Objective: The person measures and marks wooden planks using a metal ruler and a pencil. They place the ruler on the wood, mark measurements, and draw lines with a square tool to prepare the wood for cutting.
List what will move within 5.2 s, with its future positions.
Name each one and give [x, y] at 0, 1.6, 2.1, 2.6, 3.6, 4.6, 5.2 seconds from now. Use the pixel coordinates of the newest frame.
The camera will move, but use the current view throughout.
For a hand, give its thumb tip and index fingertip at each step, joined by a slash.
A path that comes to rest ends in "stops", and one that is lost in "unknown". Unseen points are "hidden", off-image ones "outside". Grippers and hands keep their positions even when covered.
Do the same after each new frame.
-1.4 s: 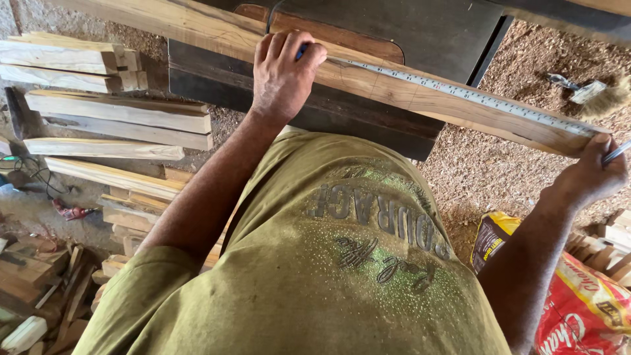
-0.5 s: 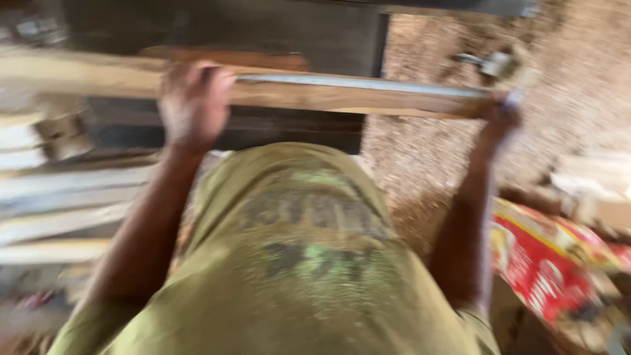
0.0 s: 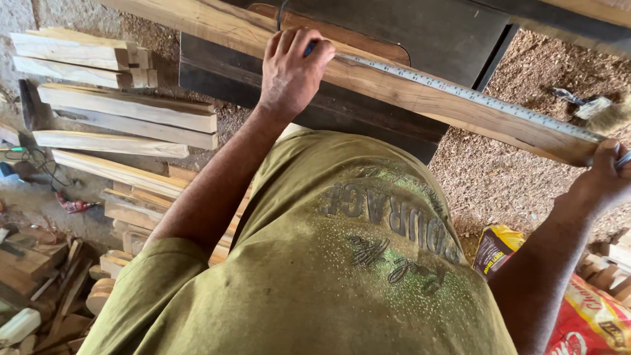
blue tape measure: [311, 48] [318, 53] [329, 50] [285, 47] [276, 96] [223, 91] [236, 93]
white and blue pen: [622, 160] [621, 148] hidden hidden [364, 140] [322, 145] [342, 151]
left hand: [332, 54]/[328, 51] [331, 57]/[333, 43] [334, 65]/[336, 52] [296, 55]/[292, 32] [267, 102]/[272, 97] [240, 100]/[240, 87] [251, 105]/[254, 90]
right hand: [611, 144]/[599, 146] [595, 145]/[596, 146] [602, 123]/[610, 117] unknown

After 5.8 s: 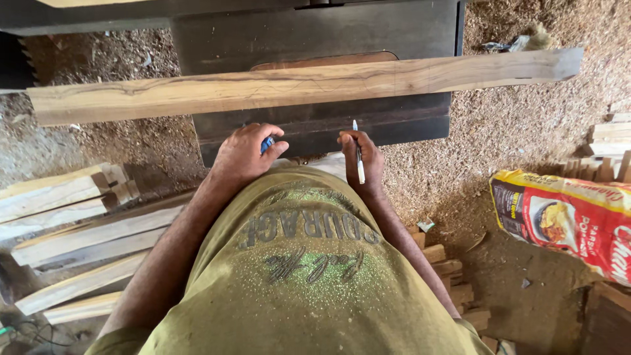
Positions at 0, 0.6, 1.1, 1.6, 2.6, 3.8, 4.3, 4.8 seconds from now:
blue tape measure: [266, 144] [271, 144] [273, 143] [298, 138] [350, 182] [402, 95] [437, 12] outside
white and blue pen: [358, 154] [360, 155] [361, 153] [390, 161] [434, 155] [434, 112] [468, 28] outside
left hand: [286, 147]/[278, 137] [291, 148]/[283, 138] [292, 146]/[284, 136] [320, 143]/[312, 130] [356, 168]/[346, 153] [416, 107]/[390, 69] [436, 40]/[396, 18] [374, 113]/[348, 107]
right hand: [347, 137]/[344, 137] [348, 138]/[346, 138] [349, 136]/[347, 136] [384, 142]/[379, 140] [412, 155]/[404, 148] [398, 110]/[409, 86] [433, 32]/[450, 3] outside

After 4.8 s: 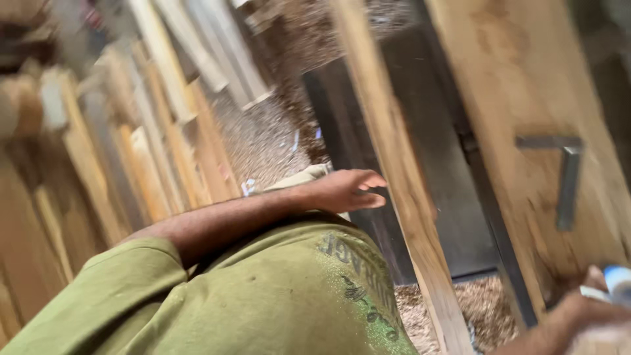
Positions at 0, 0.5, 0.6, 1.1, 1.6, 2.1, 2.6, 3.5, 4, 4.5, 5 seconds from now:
white and blue pen: [596, 295] [455, 268] [411, 238] [265, 158] [234, 91] [216, 86] [196, 105] [202, 86] [185, 104] [191, 104] [198, 105]
long yellowish wooden plank: [163, 54] [163, 54] [163, 54] [163, 54] [163, 54] [163, 54] [163, 54] [158, 50] [154, 56] [150, 56] [153, 60]
left hand: [381, 201]/[381, 181] [294, 187]/[303, 168] [263, 174]/[275, 157] [163, 106]/[174, 99] [140, 93]/[143, 92] [163, 106]/[160, 106] [180, 126]/[180, 129] [190, 153]/[193, 148] stops
right hand: [608, 272]/[618, 278] [447, 235]/[487, 247] [401, 215]/[437, 228] [251, 150]/[275, 143] [222, 88]/[235, 86] [206, 90]/[218, 88] [185, 108]/[200, 104] [190, 92]/[202, 91] [182, 106]/[191, 97] [184, 106]/[194, 103] [189, 109]/[199, 107]

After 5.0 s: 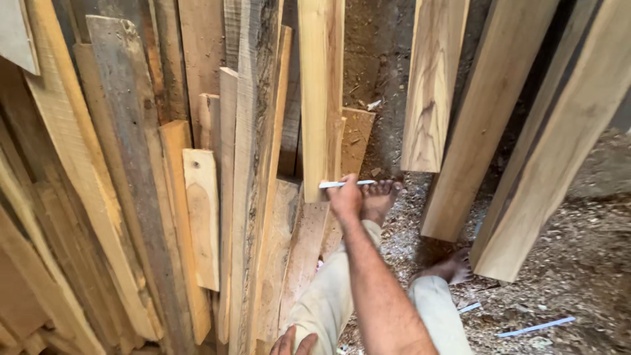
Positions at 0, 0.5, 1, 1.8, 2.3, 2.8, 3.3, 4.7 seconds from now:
white and blue pen: [347, 183] [338, 203] [345, 199] [362, 169] [352, 179] [355, 190] [411, 224] [366, 238]
long yellowish wooden plank: [321, 89] [319, 102] [323, 88] [330, 94] [330, 88] [329, 91] [374, 91] [350, 129]
left hand: [312, 347]/[314, 333] [308, 349]/[312, 334] [309, 342]/[312, 325] [318, 348]/[319, 331] [320, 342]/[319, 326] [315, 345]/[315, 331] outside/[310, 332] outside/[309, 335]
right hand: [327, 187]/[344, 184] [315, 196]/[341, 190] [324, 190]/[348, 184] [335, 166]/[361, 155] [328, 174]/[351, 168] [327, 194]/[346, 181] [382, 221]/[413, 218] [336, 243]/[368, 232]

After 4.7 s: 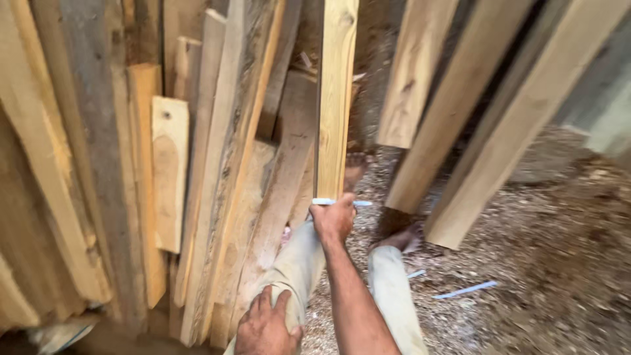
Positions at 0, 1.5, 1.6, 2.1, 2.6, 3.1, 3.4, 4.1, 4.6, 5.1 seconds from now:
white and blue pen: [341, 202] outside outside hidden outside outside hidden hidden hidden hidden
long yellowish wooden plank: [335, 97] outside outside outside outside outside outside hidden hidden hidden
left hand: [297, 330]/[283, 287] outside/[347, 347] [306, 333]/[319, 317] outside outside outside outside unknown
right hand: [312, 206]/[343, 198] outside outside unknown

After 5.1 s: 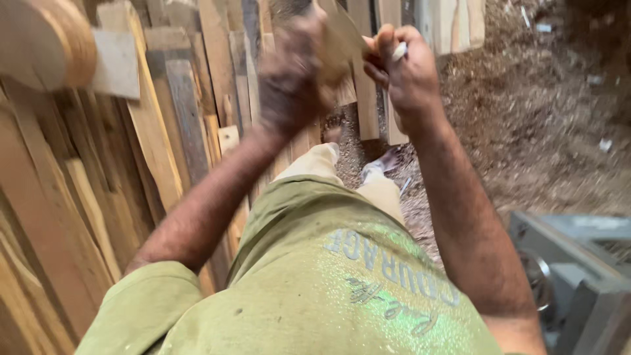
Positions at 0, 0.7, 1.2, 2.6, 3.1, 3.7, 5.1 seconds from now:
white and blue pen: [399, 51] [411, 258] [433, 180] [491, 182] [478, 174] [485, 224] outside
long yellowish wooden plank: [338, 41] [213, 60] [198, 75] [377, 113] [368, 107] [394, 142] [529, 354]
left hand: [342, 73]/[312, 20] [119, 81]/[115, 20] [104, 108]/[89, 60] [415, 127]/[419, 119] [332, 150]/[338, 138] [388, 172]/[405, 115] [588, 296]/[569, 269]
right hand: [385, 39]/[381, 47] [405, 251]/[404, 261] [426, 170]/[426, 177] [456, 182]/[491, 165] [430, 181]/[469, 158] [436, 212]/[480, 164] outside

